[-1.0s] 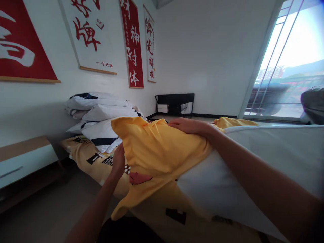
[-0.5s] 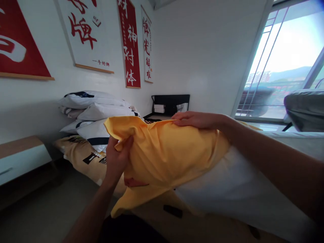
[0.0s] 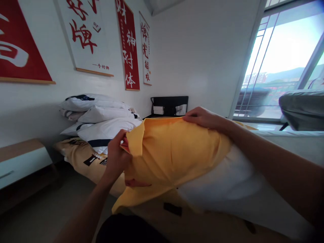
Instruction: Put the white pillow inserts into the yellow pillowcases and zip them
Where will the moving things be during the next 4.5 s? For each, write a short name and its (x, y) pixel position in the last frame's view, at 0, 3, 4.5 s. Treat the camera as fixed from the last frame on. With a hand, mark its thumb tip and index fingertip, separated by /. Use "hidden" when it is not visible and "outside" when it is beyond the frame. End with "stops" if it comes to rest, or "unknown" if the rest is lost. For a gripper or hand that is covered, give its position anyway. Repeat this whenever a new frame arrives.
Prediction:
yellow pillowcase with carrot print: (172, 152) (161, 121) (155, 132)
white pillow insert with navy stripe: (233, 179) (228, 167) (238, 161)
left hand: (138, 141)/(133, 143) (107, 108)/(106, 110) (185, 145)/(185, 146)

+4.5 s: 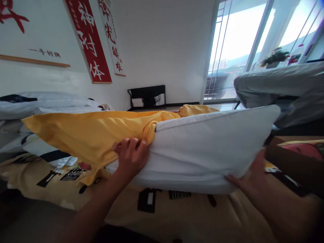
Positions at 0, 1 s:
yellow pillowcase with carrot print: (104, 135) (146, 142)
white pillow insert with navy stripe: (195, 148) (145, 197)
left hand: (145, 143)/(144, 144) (113, 170)/(114, 171)
right hand: (219, 168)/(238, 147) (167, 212)/(156, 207)

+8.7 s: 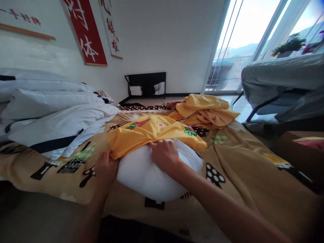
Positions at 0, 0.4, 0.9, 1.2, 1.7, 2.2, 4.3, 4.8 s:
yellow pillowcase with carrot print: (154, 132) (155, 127) (168, 113) (164, 116) (162, 123) (157, 125) (149, 124) (153, 116)
white pillow insert with navy stripe: (154, 170) (162, 164) (181, 153) (180, 153) (170, 159) (167, 160) (156, 174) (160, 159)
left hand: (117, 157)/(114, 153) (125, 148)/(125, 147) (156, 137)/(157, 128) (153, 131)/(151, 128) (143, 144)/(143, 136) (132, 148)/(130, 144) (150, 136)/(151, 134) unknown
right hand: (156, 149)/(153, 148) (175, 144)/(166, 135) (204, 141)/(200, 127) (201, 140)/(195, 128) (176, 135)/(173, 136) (168, 137)/(165, 139) (160, 203)/(170, 167) (155, 188)/(145, 146)

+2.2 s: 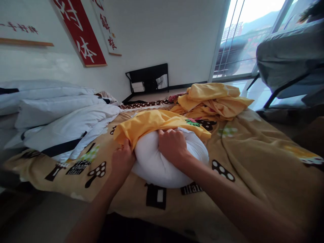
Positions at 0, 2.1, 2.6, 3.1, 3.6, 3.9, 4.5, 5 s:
yellow pillowcase with carrot print: (154, 123) (145, 124) (147, 114) (149, 104) (144, 114) (135, 115) (110, 120) (100, 138)
white pillow insert with navy stripe: (165, 161) (145, 181) (138, 169) (151, 163) (156, 166) (148, 166) (129, 173) (135, 177)
left hand: (130, 149)/(127, 145) (145, 136)/(146, 134) unknown
right hand: (165, 136)/(163, 137) (152, 211)/(158, 175) (134, 203)/(119, 156) (139, 158)/(136, 139) (138, 157)/(140, 150) (166, 157)/(168, 131) (122, 159)/(123, 151) (137, 151)/(135, 138)

